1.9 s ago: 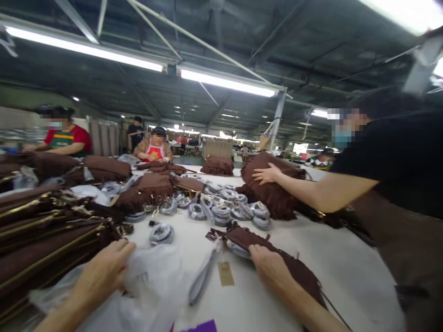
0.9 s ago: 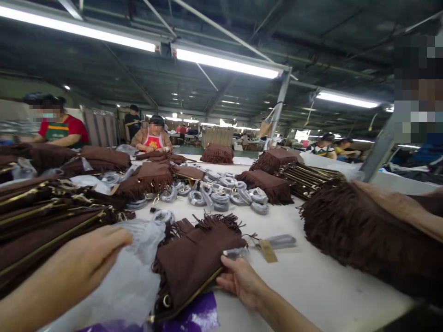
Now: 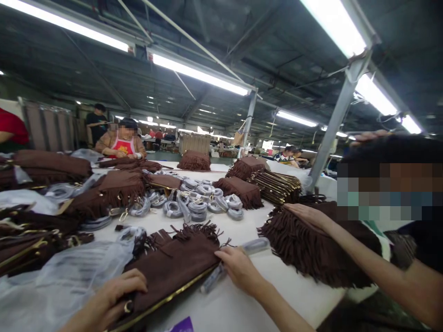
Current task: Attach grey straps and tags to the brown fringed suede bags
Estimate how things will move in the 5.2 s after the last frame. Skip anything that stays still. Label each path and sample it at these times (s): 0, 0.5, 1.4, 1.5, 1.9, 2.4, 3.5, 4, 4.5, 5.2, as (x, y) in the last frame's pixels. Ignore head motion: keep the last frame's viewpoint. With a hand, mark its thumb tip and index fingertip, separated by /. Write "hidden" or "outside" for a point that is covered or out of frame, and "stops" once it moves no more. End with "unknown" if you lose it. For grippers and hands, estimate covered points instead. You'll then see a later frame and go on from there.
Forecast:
brown fringed suede bag: (173, 269) (178, 269) (176, 268) (178, 270) (176, 269) (176, 269) (176, 269) (176, 269) (176, 269) (183, 255)
coiled grey strap: (132, 237) (132, 237) (132, 237) (132, 237) (131, 239) (122, 239) (129, 232) stops
right hand: (228, 264)/(215, 256) (221, 264)/(218, 268) (226, 264)/(221, 267) (228, 266)/(221, 268) (197, 279)/(191, 284) unknown

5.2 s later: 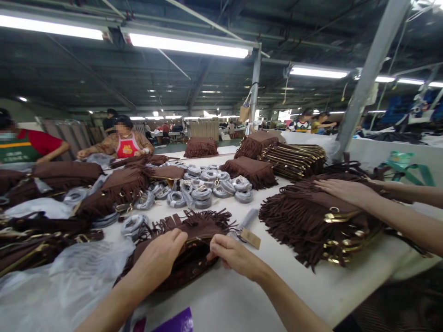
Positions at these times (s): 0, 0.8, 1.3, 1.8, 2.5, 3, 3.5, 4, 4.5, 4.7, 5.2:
brown fringed suede bag: (181, 247) (173, 249) (173, 249) (172, 250) hidden hidden (180, 246) (187, 244) (167, 249) stops
coiled grey strap: (135, 226) (135, 226) (135, 226) (135, 226) (135, 226) (154, 233) (140, 233) (167, 247) (175, 255) stops
right hand: (211, 246)/(215, 255) (215, 232)/(216, 240) (220, 239)/(219, 245) (215, 241)/(213, 245) unknown

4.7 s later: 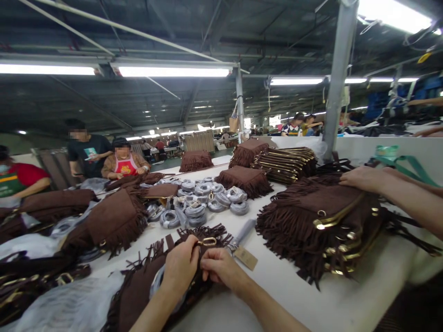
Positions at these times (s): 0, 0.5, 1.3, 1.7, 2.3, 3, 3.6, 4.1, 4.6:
left hand: (193, 248)/(197, 250) (199, 255)/(206, 256) (205, 247)/(207, 254) (206, 251)/(206, 245) (210, 263)/(209, 264) (209, 256)/(208, 259) (208, 255)/(204, 254) (206, 260)/(204, 259) (207, 266)/(207, 262)
right hand: (202, 265)/(204, 269) (197, 261)/(202, 269) (210, 249)/(210, 246) (208, 250)/(211, 248) (214, 242)/(214, 236) (208, 250)/(209, 252) (208, 251)/(210, 254) (213, 256)/(211, 264) (212, 260)/(210, 269)

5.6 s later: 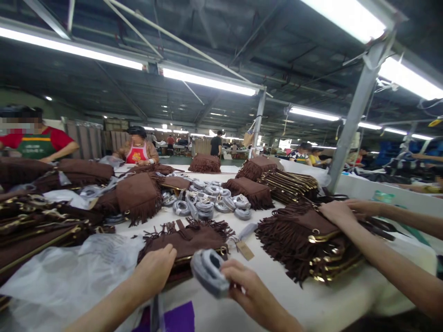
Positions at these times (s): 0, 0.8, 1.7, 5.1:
brown fringed suede bag: (183, 249) (180, 244) (173, 250) hidden
left hand: (164, 263)/(172, 266) (159, 257)/(169, 257) (142, 296)/(150, 294) (179, 233)/(185, 233)
right hand: (228, 287)/(221, 291) (194, 272)/(185, 265) (169, 289)/(166, 288) (228, 229)/(224, 235)

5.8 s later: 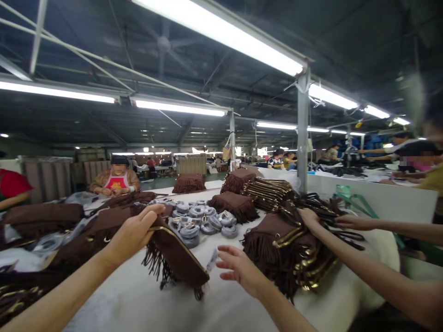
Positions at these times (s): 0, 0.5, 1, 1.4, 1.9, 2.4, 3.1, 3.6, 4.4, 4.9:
brown fringed suede bag: (176, 256) (193, 251) (194, 276) (182, 273) (195, 276) (194, 278) (194, 290) (191, 290) (186, 290) (186, 290)
left hand: (150, 227)/(162, 222) (157, 223)/(169, 213) (151, 286)/(161, 285) (209, 316)/(204, 316) (154, 299)/(154, 310) (169, 308)/(178, 284) (159, 301)/(163, 302) (119, 288)/(121, 298) outside outside
right hand: (219, 253)/(218, 247) (212, 256)/(226, 234) unknown

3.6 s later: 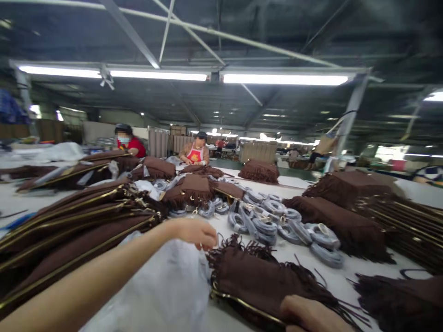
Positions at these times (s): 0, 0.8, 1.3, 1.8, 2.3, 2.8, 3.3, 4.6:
coiled grey strap: (237, 222) (237, 222) (237, 222) (237, 222) (237, 222) (237, 222) (237, 222) (245, 264)
translucent plastic bag: (163, 290) (161, 283) (171, 280) (178, 273) (166, 275) (165, 240) stops
left hand: (212, 249)/(213, 258) (103, 321)/(127, 299) (125, 301)/(137, 300) (126, 320)/(134, 315) (133, 316)/(140, 301) unknown

